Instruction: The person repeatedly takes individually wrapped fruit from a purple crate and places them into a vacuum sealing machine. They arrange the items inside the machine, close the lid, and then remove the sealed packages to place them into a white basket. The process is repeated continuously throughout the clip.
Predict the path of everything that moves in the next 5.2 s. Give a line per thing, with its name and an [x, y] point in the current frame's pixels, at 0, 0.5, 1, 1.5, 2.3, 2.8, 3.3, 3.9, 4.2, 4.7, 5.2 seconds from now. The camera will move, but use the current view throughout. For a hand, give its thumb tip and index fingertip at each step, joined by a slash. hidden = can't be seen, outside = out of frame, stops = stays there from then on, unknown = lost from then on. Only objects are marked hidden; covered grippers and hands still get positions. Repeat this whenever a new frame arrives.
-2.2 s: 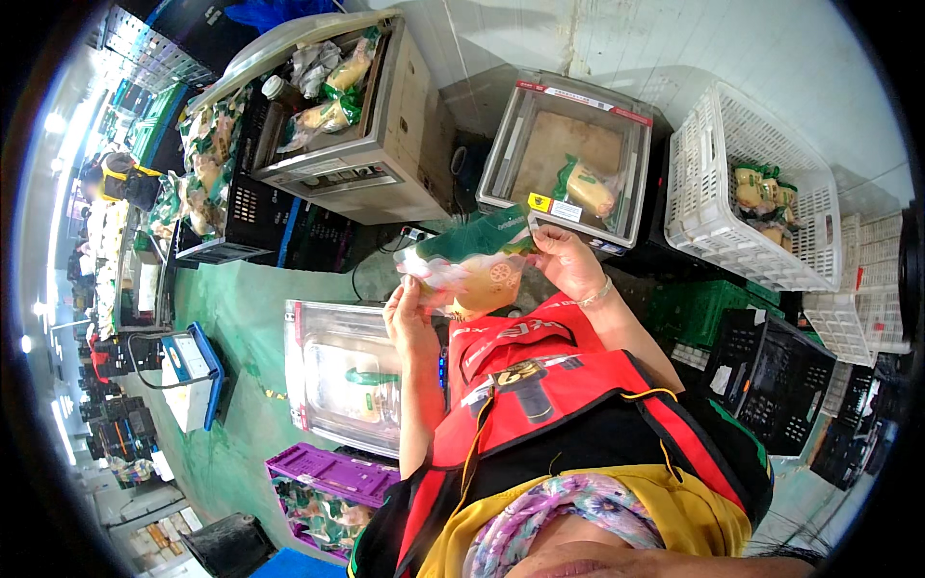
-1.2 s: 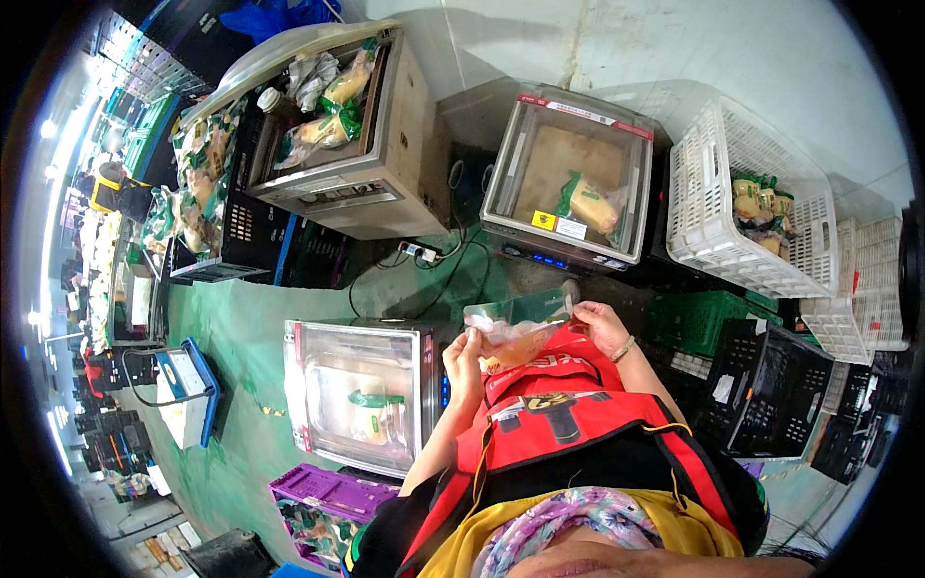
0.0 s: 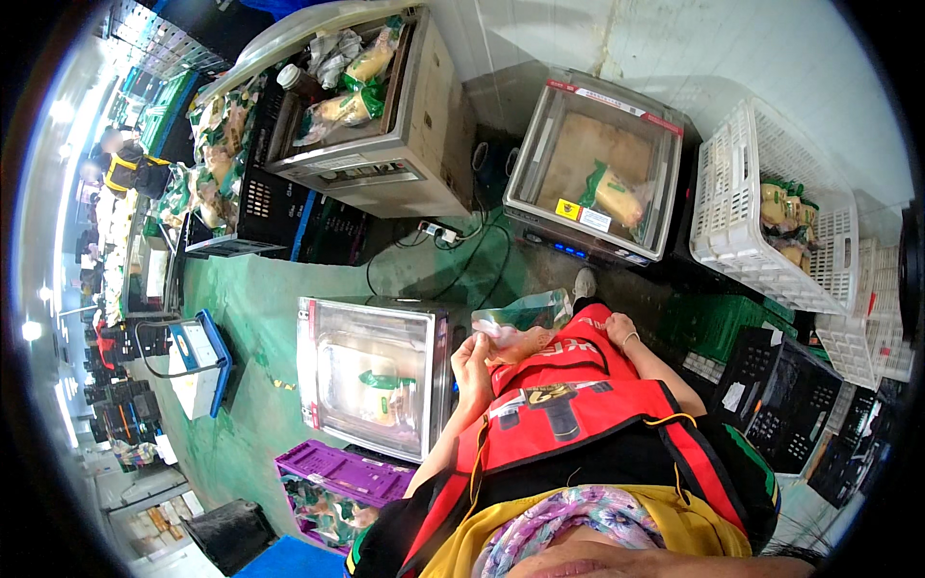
green-trimmed lotus root bag: [520, 327] [516, 328] [517, 327] [513, 327] [514, 326] [515, 322] [529, 321] [553, 295] [569, 282] [600, 258] [584, 227]
clear sealer lid with yellow sticker: [596, 166] [596, 166] [596, 166] [596, 166] [596, 166] [596, 166] [596, 166] [621, 159] [617, 155] [621, 143] [639, 87]
left hand: [482, 334]/[495, 348] [479, 337]/[492, 346] [478, 336]/[490, 343] [477, 338]/[489, 343] [478, 335]/[491, 341] [473, 334]/[485, 342] [486, 327]/[497, 333] [516, 299]/[525, 311] [531, 280]/[541, 291] [566, 250]/[574, 264] [542, 217]/[552, 228]
right hand: [606, 317]/[607, 323] [607, 326]/[603, 330] [601, 329]/[602, 332] [602, 322]/[602, 327] [604, 323]/[602, 326] [600, 319]/[600, 323] [598, 290]/[598, 280] [626, 243]/[629, 227] [642, 223]/[652, 211] [646, 219]/[660, 204] [603, 220]/[601, 181]

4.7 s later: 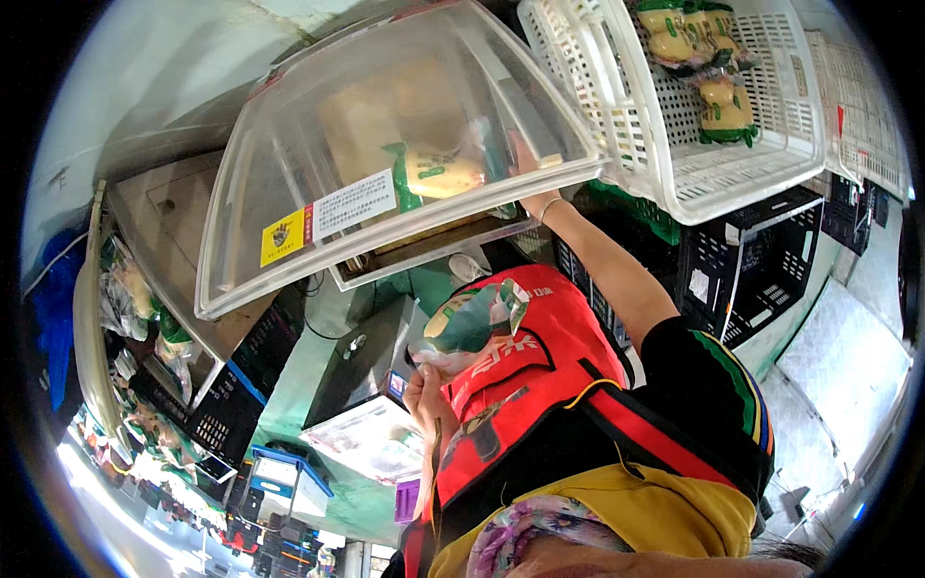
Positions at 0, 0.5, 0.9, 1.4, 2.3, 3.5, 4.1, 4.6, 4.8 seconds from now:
green-trimmed lotus root bag: [465, 329] [421, 328] [353, 326] [379, 259] [415, 168] [406, 139] [427, 123] stops
green-trimmed lotus root bag: [441, 171] [436, 179] [448, 205] [717, 251] [682, 109] stops
clear sealer lid with yellow sticker: [393, 152] [358, 13] stops
left hand: [426, 364]/[442, 368] [378, 366]/[395, 369] [301, 357]/[320, 368] [315, 274]/[335, 282] [365, 211]/[375, 202] [387, 79]/[386, 92] [447, 62]/[439, 75] [451, 61]/[446, 74] [444, 64]/[442, 74]
right hand: [499, 166]/[507, 130] [450, 203]/[416, 152] [438, 210]/[441, 172] [774, 274]/[704, 168] [675, 148]/[661, 143] [456, 145]/[446, 150] [476, 145]/[466, 154] [496, 152]/[509, 129] [476, 150]/[484, 128]

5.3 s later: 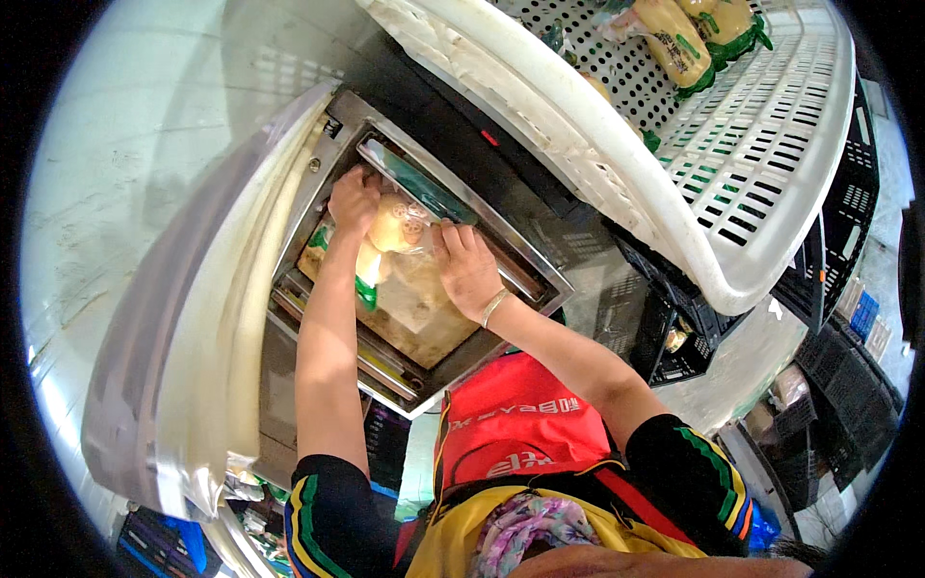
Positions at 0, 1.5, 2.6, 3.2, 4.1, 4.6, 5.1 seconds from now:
green-trimmed lotus root bag: [384, 225] [387, 228] [369, 245] stops
green-trimmed lotus root bag: hidden hidden [544, 499] [544, 499] [544, 499] [544, 498] [510, 536]
clear sealer lid with yellow sticker: [195, 303] [231, 313] [382, 299] [373, 288] [358, 267] [378, 261] [380, 272]
left hand: [373, 181]/[368, 184] [182, 468]/[154, 451] [448, 353]/[428, 344] [463, 433]/[449, 436] [577, 490]/[568, 501] [545, 513]/[548, 511] [517, 563]/[516, 560]
right hand: [448, 258]/[438, 226] [482, 249]/[460, 229] [443, 363]/[433, 347] [441, 324]/[429, 326] [419, 286]/[411, 276] [424, 277]/[416, 270] [490, 441]/[474, 442]

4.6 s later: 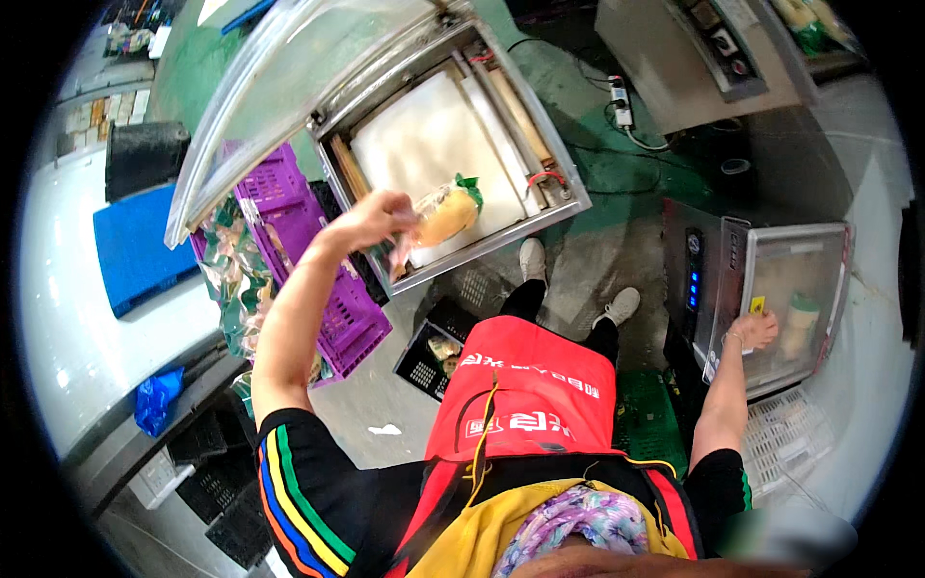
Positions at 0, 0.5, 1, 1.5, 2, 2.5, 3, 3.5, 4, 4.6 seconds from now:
green-trimmed lotus root bag: [438, 221] [695, 356] [771, 505] [730, 475] hidden hidden hidden hidden hidden hidden
green-trimmed lotus root bag: [281, 371] [281, 371] [281, 371] [281, 371] [281, 371] [281, 371] [289, 359] [209, 435] [146, 466] [100, 458]
left hand: [416, 222]/[411, 223] [689, 387]/[681, 373] [743, 534]/[756, 525] [729, 502]/[735, 497] [729, 508]/[734, 501] [637, 322]/[639, 309] [280, 372]/[284, 370] [222, 438]/[216, 435] [172, 459]/[185, 469] [171, 486]/[165, 462]
right hand: [762, 313]/[767, 312] [721, 331]/[724, 307] [774, 540]/[789, 497] [727, 483]/[737, 454] [713, 450]/[712, 438] [778, 451]/[782, 445] [796, 310]/[796, 299] [330, 379]/[315, 376] [127, 414]/[117, 399] unknown

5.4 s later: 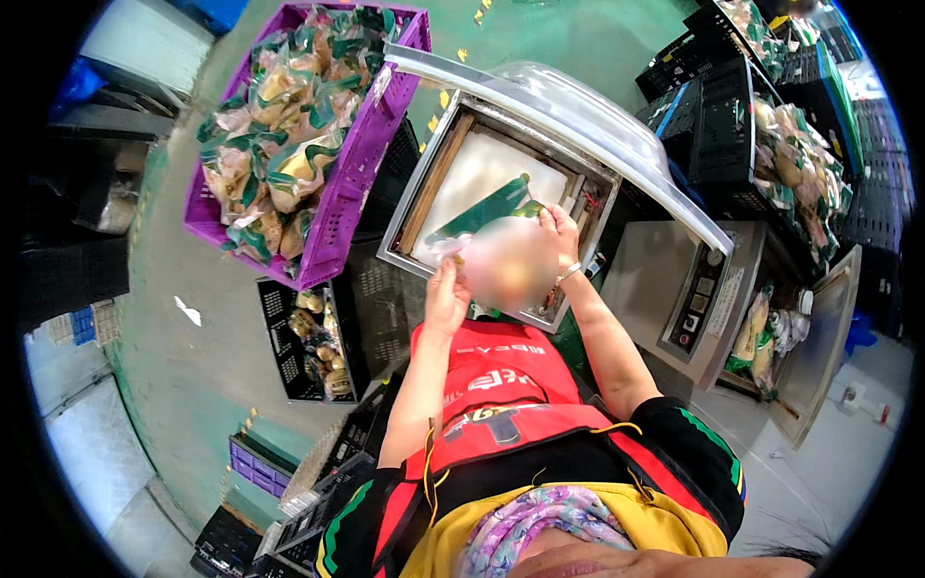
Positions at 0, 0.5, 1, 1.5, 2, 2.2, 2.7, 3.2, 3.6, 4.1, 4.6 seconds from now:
green-trimmed lotus root bag: [496, 249] [491, 177] [486, 171] [478, 171] [480, 178] [472, 164] stops
green-trimmed lotus root bag: [301, 171] [301, 171] [301, 171] [301, 171] [301, 171] [301, 171] [298, 172] [249, 172] [452, 239] [475, 243] [461, 243]
left hand: [445, 259]/[461, 245] [458, 201]/[468, 194] [452, 191]/[463, 186] [442, 185]/[459, 178] [443, 209]/[460, 209] [425, 241]/[437, 240] [290, 203]/[276, 189] [186, 239]/[199, 215] [395, 252]/[410, 240] [429, 259]/[439, 249] [415, 254]/[425, 244]
right hand: [541, 212]/[535, 214] [515, 143]/[520, 145] [493, 126]/[502, 134] [475, 137]/[470, 123] [476, 142]/[468, 121] [441, 145]/[429, 122] [327, 133]/[314, 127] [288, 61]/[293, 59] [491, 170]/[493, 174] [479, 192]/[483, 192] [453, 182]/[454, 180]

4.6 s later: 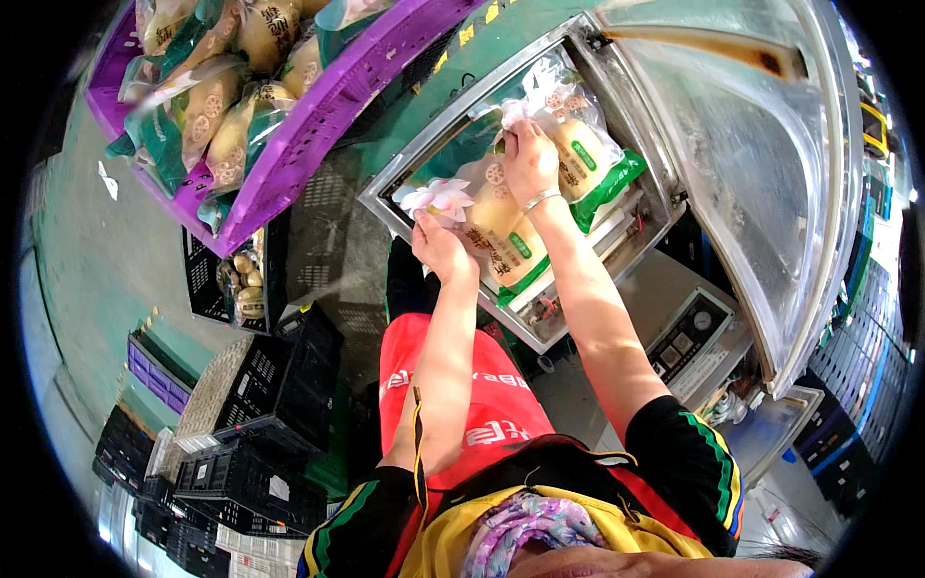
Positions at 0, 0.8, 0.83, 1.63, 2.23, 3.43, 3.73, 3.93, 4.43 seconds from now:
green-trimmed lotus root bag: [484, 217] [485, 214] [486, 214] [490, 213] [494, 211] [521, 228] stops
clear domed sealer lid: [744, 181] [744, 181] [744, 181] [744, 181] [744, 181] [699, 200] [589, 203] [567, 193] [561, 197]
left hand: [417, 210]/[433, 198] [463, 232]/[441, 193] [465, 230]/[444, 191] [438, 238]/[418, 198] [437, 242]/[423, 202] [705, 86]/[696, 71] [482, 202]/[508, 180] [452, 185]/[465, 172] [444, 191]/[453, 181]
right hand: [512, 134]/[514, 131] [501, 126]/[505, 127] [501, 125]/[506, 127] [499, 117]/[493, 95] [500, 122]/[491, 111] [742, 317]/[745, 285] [589, 334]/[614, 313] [562, 320]/[585, 302] [559, 324]/[582, 305]

